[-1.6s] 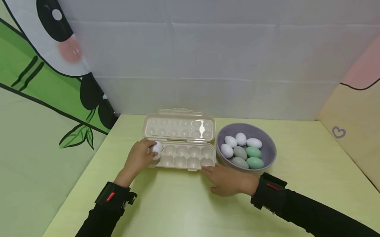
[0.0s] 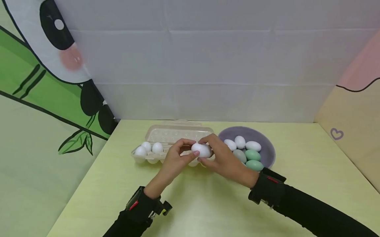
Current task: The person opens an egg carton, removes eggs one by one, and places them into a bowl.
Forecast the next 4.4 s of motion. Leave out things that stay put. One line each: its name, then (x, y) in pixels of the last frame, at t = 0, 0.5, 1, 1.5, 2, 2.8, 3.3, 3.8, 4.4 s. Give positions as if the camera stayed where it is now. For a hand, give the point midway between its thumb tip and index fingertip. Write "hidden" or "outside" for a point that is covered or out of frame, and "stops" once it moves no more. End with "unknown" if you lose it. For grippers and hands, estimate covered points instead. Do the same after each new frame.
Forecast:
white egg: (201, 150) (246, 123) (250, 132) (246, 132) (245, 140) (246, 149) (246, 149) (246, 149) hidden
white egg: (157, 148) (157, 148) (159, 145) (160, 145) (158, 148) (161, 139) (192, 156) (209, 163) (242, 148)
left hand: (191, 147) (159, 138) (151, 144) (156, 145) (154, 147) (158, 136) (185, 153) (192, 162) (169, 157)
right hand: (194, 152) (239, 125) (243, 133) (240, 133) (243, 136) (243, 137) (197, 158) (204, 160) (236, 147)

